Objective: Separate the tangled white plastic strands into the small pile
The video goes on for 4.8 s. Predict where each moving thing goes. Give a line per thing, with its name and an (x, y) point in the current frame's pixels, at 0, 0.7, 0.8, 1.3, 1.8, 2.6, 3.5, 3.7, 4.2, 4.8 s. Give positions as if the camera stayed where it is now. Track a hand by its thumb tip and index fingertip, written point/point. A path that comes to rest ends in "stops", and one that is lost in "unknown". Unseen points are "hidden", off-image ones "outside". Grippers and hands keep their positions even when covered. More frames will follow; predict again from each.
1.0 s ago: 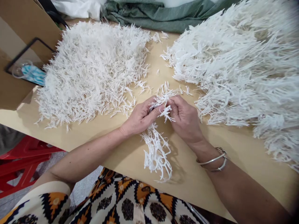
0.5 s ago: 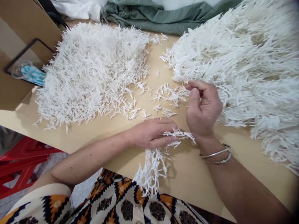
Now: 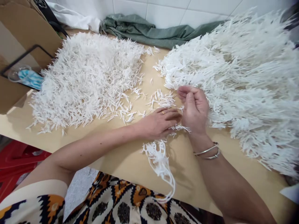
branched white plastic sprig: (160, 159) (164, 102) (163, 106) (155, 132) (158, 113) (151, 121) (149, 120) stops
left hand: (176, 131)/(177, 126) (153, 83)/(153, 79) (152, 80)/(151, 76) (173, 102)/(166, 114) (148, 86)/(140, 92) (150, 91)/(144, 99) (149, 91)/(147, 99) (150, 90)/(145, 99) (152, 93)/(146, 97) (153, 93)/(146, 100)
right hand: (191, 92)/(182, 88) (195, 92)/(187, 89) (192, 92)/(185, 90) (194, 95)/(179, 93) (180, 98)/(169, 99) (149, 95)/(150, 96) (159, 87)/(156, 87) (150, 97)/(152, 96) (151, 97)/(152, 99) (161, 84)/(160, 94)

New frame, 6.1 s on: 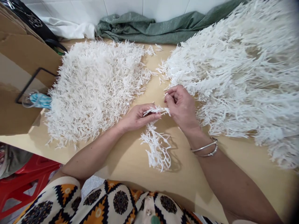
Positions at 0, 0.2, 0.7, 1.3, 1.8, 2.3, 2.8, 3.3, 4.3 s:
branched white plastic sprig: (156, 142) (156, 138) (155, 138) (155, 136) (156, 138) (155, 140) (156, 146) (154, 143) (152, 144)
left hand: (163, 115)/(158, 116) (159, 105)/(150, 114) (163, 111)/(153, 113) (161, 106)/(148, 113) (160, 109)/(158, 114) (161, 111)/(158, 113) (166, 122)/(160, 124) (165, 113)/(160, 116) (167, 112)/(159, 120)
right hand: (165, 98)/(165, 96) (166, 97)/(165, 97) (163, 103)/(165, 101) (165, 104)/(168, 102) (169, 101)/(168, 101) (160, 107)/(165, 108) (171, 93)/(176, 96) (159, 109)/(163, 108) (159, 107)/(164, 110)

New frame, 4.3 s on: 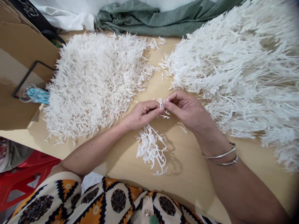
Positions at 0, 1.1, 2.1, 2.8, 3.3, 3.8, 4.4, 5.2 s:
branched white plastic sprig: (151, 142) (154, 165) (166, 166) (170, 156) (159, 142) (157, 137) (159, 126) (157, 124)
left hand: (168, 110)/(160, 118) (174, 139)/(161, 141) (182, 141)/(178, 146) (170, 120)/(168, 123) (169, 106)/(160, 114) (161, 98)/(166, 106) (166, 103)/(161, 101) (159, 99)/(156, 101)
right hand: (160, 103)/(166, 107) (168, 92)/(171, 99) (180, 85)/(173, 90) (177, 87)/(172, 91) (173, 93)/(168, 94) (166, 100)/(170, 101) (177, 92)/(169, 91) (166, 97)/(167, 94)

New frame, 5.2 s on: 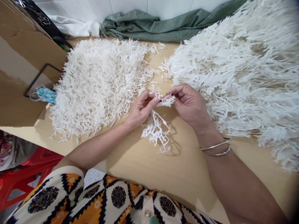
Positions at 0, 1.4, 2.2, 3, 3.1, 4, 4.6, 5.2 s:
left hand: (159, 99)/(156, 101) (159, 98)/(151, 101) (155, 95)/(148, 99) (158, 97)/(151, 100) (158, 97)/(151, 101) (156, 93)/(150, 97) (159, 98)/(153, 100) (156, 93)/(149, 97)
right hand: (166, 98)/(166, 95) (165, 96)/(164, 95) (173, 94)/(168, 90) (162, 102)/(160, 93) (163, 99)/(162, 94) (163, 99)/(166, 93) (170, 93)/(173, 93) (159, 98)/(165, 97)

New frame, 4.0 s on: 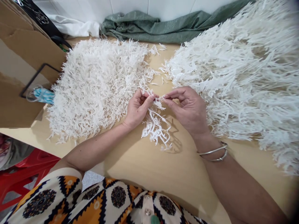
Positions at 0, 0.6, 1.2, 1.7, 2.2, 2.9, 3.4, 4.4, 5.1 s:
branched white plastic sprig: (156, 122) (156, 124) (158, 121) (157, 123) (157, 121) (159, 126) (161, 125) (173, 143) (166, 125)
left hand: (157, 95)/(150, 99) (159, 100)/(153, 102) (157, 95)/(149, 98) (159, 97)/(151, 102) (157, 96)/(149, 99) (164, 102)/(158, 105) (158, 94)/(156, 100) (173, 114)/(169, 117) (159, 96)/(158, 99)
right hand: (164, 101)/(167, 95) (171, 95)/(173, 95) (159, 100)/(165, 99) (168, 98)/(168, 97) (160, 100)/(169, 96) (167, 102)/(166, 100) (165, 100)/(168, 97) (181, 94)/(179, 95) (164, 101)/(165, 100)

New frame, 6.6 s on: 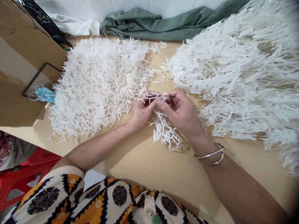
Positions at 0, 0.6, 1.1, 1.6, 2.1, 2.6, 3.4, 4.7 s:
branched white plastic sprig: (164, 124) (161, 123) (170, 123) (167, 123) (171, 127) (163, 118) (156, 106) (157, 100)
left hand: (163, 98)/(160, 97) (162, 96)/(158, 99) (166, 99)/(160, 100) (166, 99)/(164, 101) (168, 104)/(164, 104) (153, 87)/(153, 89) (149, 86)/(159, 92) (164, 100)/(153, 97)
right hand: (158, 100)/(164, 101) (163, 100)/(166, 105) (176, 91)/(173, 91) (166, 94)/(171, 101) (182, 87)/(186, 98) (162, 107)/(164, 108) (175, 107)/(166, 99) (170, 96)/(171, 95)

